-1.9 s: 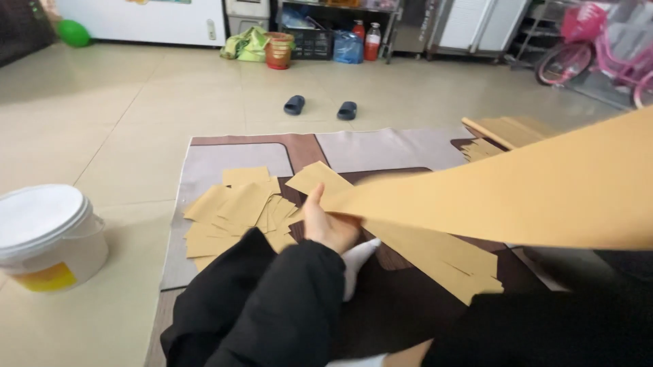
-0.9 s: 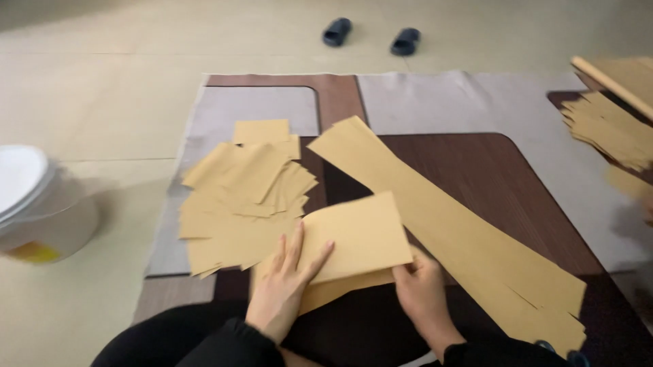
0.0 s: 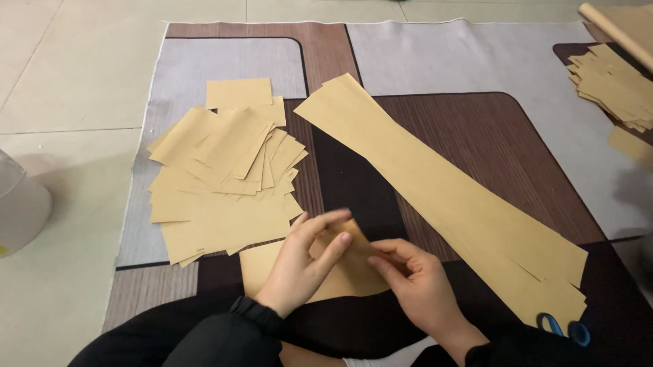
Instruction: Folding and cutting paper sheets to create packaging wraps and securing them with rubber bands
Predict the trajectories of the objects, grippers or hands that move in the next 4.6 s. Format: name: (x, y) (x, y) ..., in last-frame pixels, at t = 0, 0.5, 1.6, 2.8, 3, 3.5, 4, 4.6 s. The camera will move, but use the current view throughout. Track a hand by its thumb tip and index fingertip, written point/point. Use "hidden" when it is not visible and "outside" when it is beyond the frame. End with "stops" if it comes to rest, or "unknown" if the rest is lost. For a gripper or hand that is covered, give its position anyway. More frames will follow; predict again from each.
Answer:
folded kraft paper strip: (321, 267) (318, 270) (301, 273) (367, 212) (372, 212) (335, 279) (341, 266) (352, 272)
left hand: (346, 239)/(345, 218) (346, 243)/(351, 243) (339, 238)/(344, 237) (216, 188)/(225, 190) (218, 185)/(219, 183) (315, 234)/(306, 232) (328, 249)/(326, 240) (322, 245)/(324, 238)
right hand: (375, 265)/(367, 251) (370, 261)/(366, 251) (368, 265)/(362, 249) (503, 206)/(509, 198) (497, 211)/(502, 203) (340, 255)/(340, 224) (344, 246)/(352, 235) (401, 225)/(404, 219)

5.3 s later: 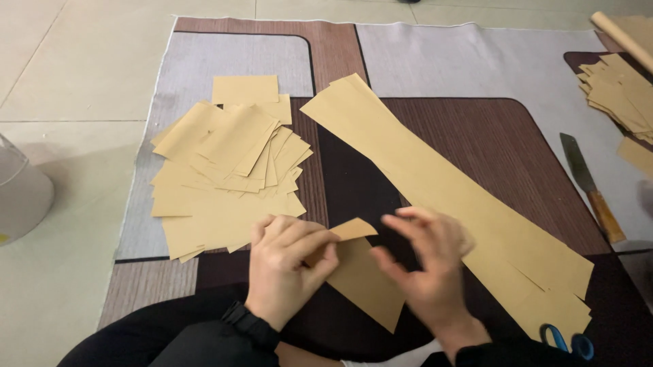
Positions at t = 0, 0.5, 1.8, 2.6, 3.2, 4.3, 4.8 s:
folded kraft paper strip: (359, 277) (360, 275) (316, 256) (248, 213) (238, 249) (244, 249) (239, 241)
clear plastic bowl: hidden hidden outside outside (564, 225) (345, 268) (345, 268)
blue and black scissors: (566, 343) (566, 343) (566, 343) (566, 343) (566, 343) (555, 338) (609, 305)
left hand: (328, 246)/(332, 242) (321, 241)/(323, 238) (309, 290)/(308, 282) (244, 235)/(255, 238) (280, 261)/(285, 246) (306, 251)/(307, 242) (305, 251)/(313, 247)
right hand: (377, 250)/(386, 229) (374, 243)/(380, 239) (445, 297)/(433, 296) outside (579, 285)/(569, 279) (595, 294)/(591, 310) (570, 313)/outside

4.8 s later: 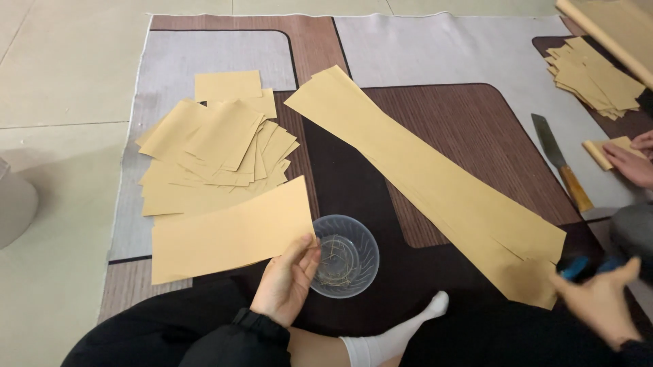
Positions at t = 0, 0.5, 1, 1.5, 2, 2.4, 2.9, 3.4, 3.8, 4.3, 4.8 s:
folded kraft paper strip: (235, 232) (239, 239) (243, 233) (244, 232) (246, 234) (248, 241) (248, 241) (249, 243) (249, 243) (251, 245) (254, 248)
blue and black scissors: (590, 269) (334, 286) (312, 294) (341, 272) (324, 283) (322, 280) (322, 281) (324, 280) (325, 279) (328, 278) (331, 278)
left hand: (301, 238)/(309, 234) (291, 236)/(308, 240) (297, 235)/(316, 241) (292, 236)/(295, 235) (293, 238)/(308, 236) (290, 239)/(307, 235) (292, 237)/(308, 234) (291, 237)/(306, 234) (293, 237)/(307, 233) (299, 239)/(317, 238) (306, 243)/(323, 244)
right hand: (555, 280)/(634, 263) (346, 299)/(327, 268) (322, 314)/(323, 296) (339, 316)/(343, 272) (313, 319)/(328, 271) (314, 319)/(328, 269) (315, 317)/(331, 270) (317, 316)/(332, 273) (322, 316)/(334, 275) (320, 314)/(338, 272) (325, 311)/(340, 274)

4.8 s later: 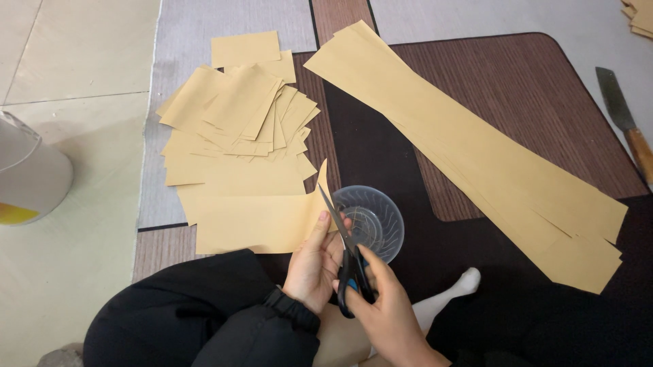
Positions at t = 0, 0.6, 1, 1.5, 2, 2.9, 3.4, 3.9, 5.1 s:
folded kraft paper strip: (267, 221) (275, 222) (275, 221) (277, 223) (277, 227) (276, 227) (277, 233) (278, 233) (267, 232)
blue and black scissors: (350, 253) (357, 249) (357, 248) (360, 247) (360, 247) (361, 248) (363, 248) (363, 246) (362, 257)
left hand: (321, 217)/(341, 218) (334, 223)/(353, 230) (335, 225)/(354, 231) (339, 230)/(354, 240) (340, 233)/(351, 248) (343, 240)/(354, 253) (346, 248)/(360, 259) (347, 247)/(358, 259) (324, 240)/(333, 255)
right hand: (340, 288)/(359, 250) (345, 287)/(363, 251) (346, 290)/(362, 253) (347, 285)/(366, 251) (350, 285)/(366, 253) (352, 280)/(368, 250) (351, 274)/(364, 251) (351, 275)/(364, 251) (360, 262)/(351, 266)

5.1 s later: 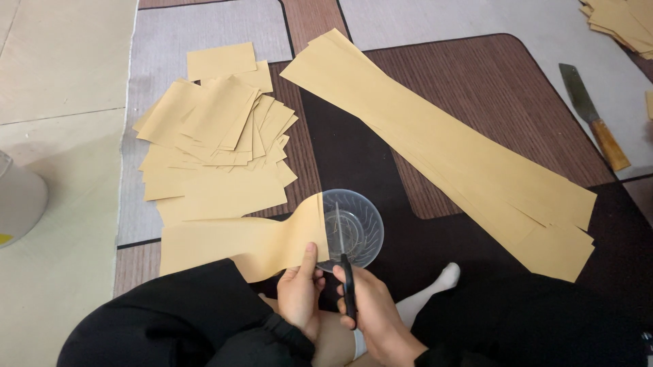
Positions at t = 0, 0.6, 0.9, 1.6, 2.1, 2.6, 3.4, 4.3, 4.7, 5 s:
folded kraft paper strip: (250, 245) (243, 250) (243, 248) (241, 245) (306, 246) (300, 245) (339, 228) (329, 246) (330, 250) (329, 253)
clear plastic bowl: (344, 229) (346, 217) (332, 203) stops
blue and black scissors: (344, 263) (355, 232) (367, 212) (389, 216) (385, 194) stops
left hand: (307, 249)/(317, 264) (294, 253)/(307, 252) (300, 254)/(312, 255) (290, 249)/(302, 248) (318, 276)/(333, 252) (312, 273)/(328, 254) (299, 241)/(312, 223) (300, 223)/(306, 220) (300, 222)/(307, 219) (311, 228)/(317, 223)
right hand: (342, 269)/(335, 273) (351, 231)/(349, 242) (364, 217)/(358, 224) (387, 224)/(393, 228) (353, 252)/(341, 221) (355, 246)/(335, 212) (359, 211)/(358, 207) (354, 214)/(352, 198) (357, 215)/(354, 199) (345, 219)/(341, 204)

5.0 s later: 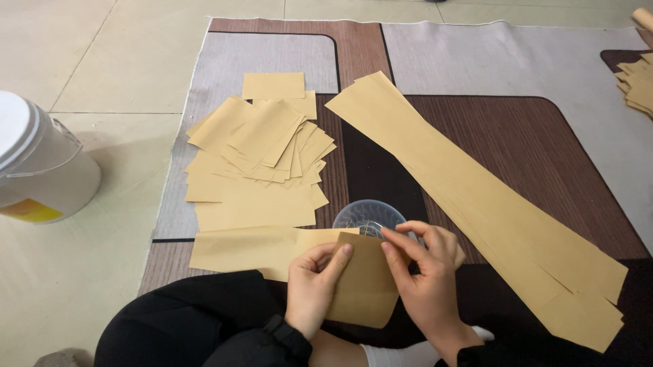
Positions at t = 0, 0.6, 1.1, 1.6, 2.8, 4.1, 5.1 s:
folded kraft paper strip: (362, 280) (363, 286) (385, 268) (361, 242) (369, 280) (363, 290) (398, 222)
left hand: (347, 253)/(351, 250) (351, 257)/(356, 256) (362, 284)/(360, 284) (303, 235)/(302, 231) (349, 261)/(352, 254) (356, 269)/(355, 266) (306, 241)/(312, 237)
right hand: (383, 249)/(380, 234) (375, 255)/(374, 244) (426, 225)/(425, 226) (433, 226)/(421, 223) (377, 257)/(377, 238) (372, 267)/(373, 268) (445, 220)/(438, 219)

